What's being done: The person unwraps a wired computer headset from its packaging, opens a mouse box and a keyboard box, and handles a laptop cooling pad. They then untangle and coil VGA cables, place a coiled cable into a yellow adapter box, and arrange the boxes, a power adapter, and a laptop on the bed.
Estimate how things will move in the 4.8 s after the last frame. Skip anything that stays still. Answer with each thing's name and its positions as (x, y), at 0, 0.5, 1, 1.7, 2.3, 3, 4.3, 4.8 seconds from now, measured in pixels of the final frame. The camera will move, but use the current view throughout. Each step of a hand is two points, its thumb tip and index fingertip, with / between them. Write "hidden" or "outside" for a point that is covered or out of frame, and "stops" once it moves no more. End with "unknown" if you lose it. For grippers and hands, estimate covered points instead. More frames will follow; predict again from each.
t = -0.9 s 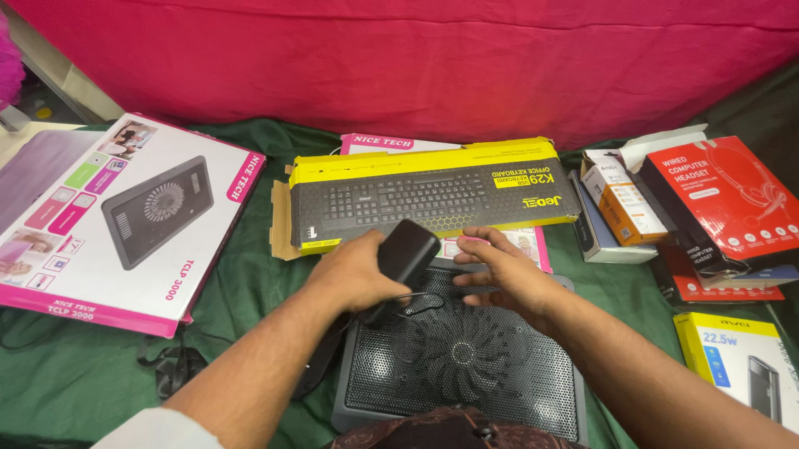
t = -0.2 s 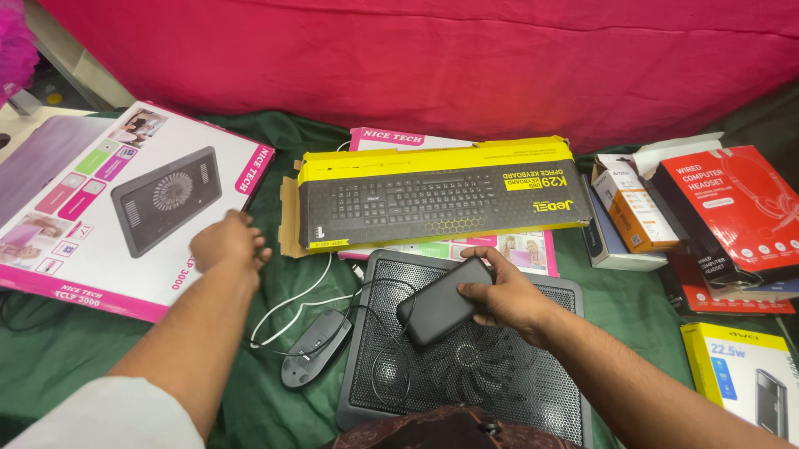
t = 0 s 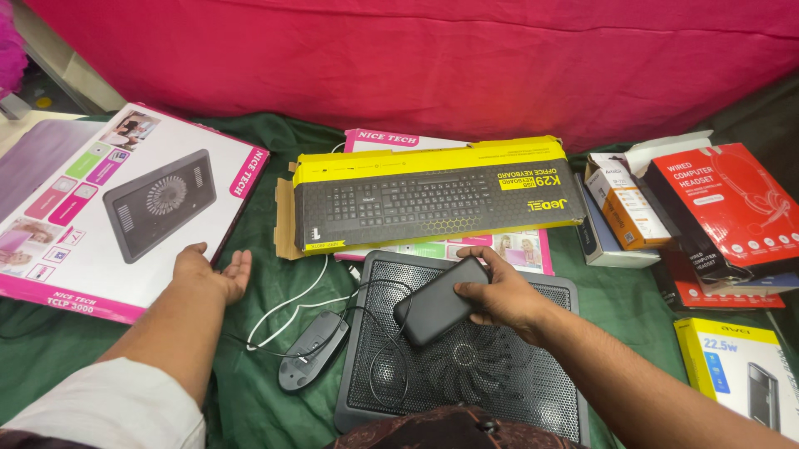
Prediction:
black power bank: (441, 302) (439, 298) (438, 297) (438, 298) (443, 303) (442, 305) (453, 324) (453, 324)
pink and white cooling pad box: (132, 212) (137, 203) (220, 195) (211, 192) (214, 194) (205, 205) (194, 208) (194, 208)
yellow and black keyboard box: (436, 196) (436, 196) (436, 196) (436, 196) (436, 196) (436, 196) (438, 203) (461, 195)
left hand: (199, 240)/(218, 261) (154, 248)/(202, 249) (242, 235)/(268, 237) (274, 178)/(265, 182) (292, 209)/(290, 149) (283, 229)/(286, 177) (341, 203)/(334, 216) (316, 192)/(306, 187)
right hand: (457, 287)/(457, 261) (455, 282)/(454, 255) (452, 282)/(451, 255) (453, 283)/(452, 257) (455, 285)/(455, 259) (457, 289)/(454, 259) (547, 190)/(548, 205) (612, 203)/(597, 190)

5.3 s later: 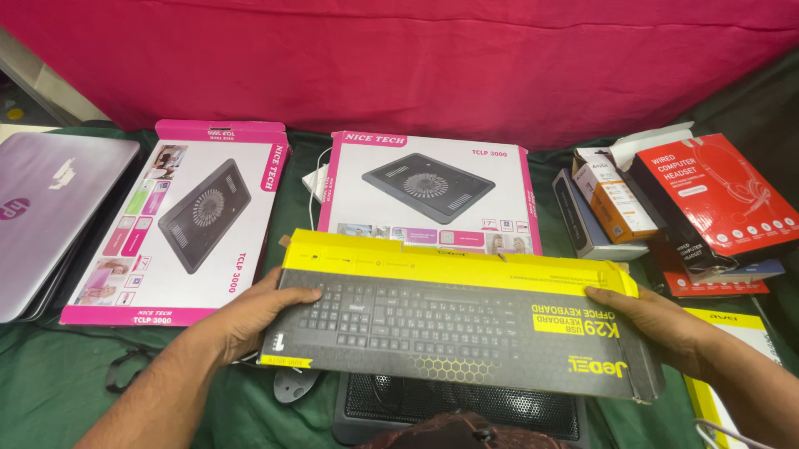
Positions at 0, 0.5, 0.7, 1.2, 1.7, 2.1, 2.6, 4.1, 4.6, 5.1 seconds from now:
pink and white cooling pad box: (428, 200) (428, 200) (428, 199) (426, 192) (458, 108) (432, 158) (366, 192) (186, 220) (191, 197) (191, 197)
white power adapter with cable: (316, 182) (316, 182) (316, 182) (316, 182) (316, 182) (316, 182) (316, 182) (316, 182) (336, 179) (338, 178)
left hand: (319, 289)/(311, 279) (313, 199)/(310, 200) (342, 209)/(325, 214) (351, 220)/(333, 204) (372, 147)/(332, 112) (344, 156)/(355, 166) (273, 199)/(280, 210) (220, 280)/(170, 282) (330, 197)/(328, 178) (346, 208)/(321, 166)
right hand: (590, 289)/(582, 302) (565, 216)/(567, 217) (517, 218)/(530, 221) (501, 228)/(510, 227) (555, 159)/(557, 129) (532, 161)/(524, 176) (534, 168)/(522, 186) (507, 234)/(505, 229) (516, 235)/(509, 228) (624, 225)/(648, 177)

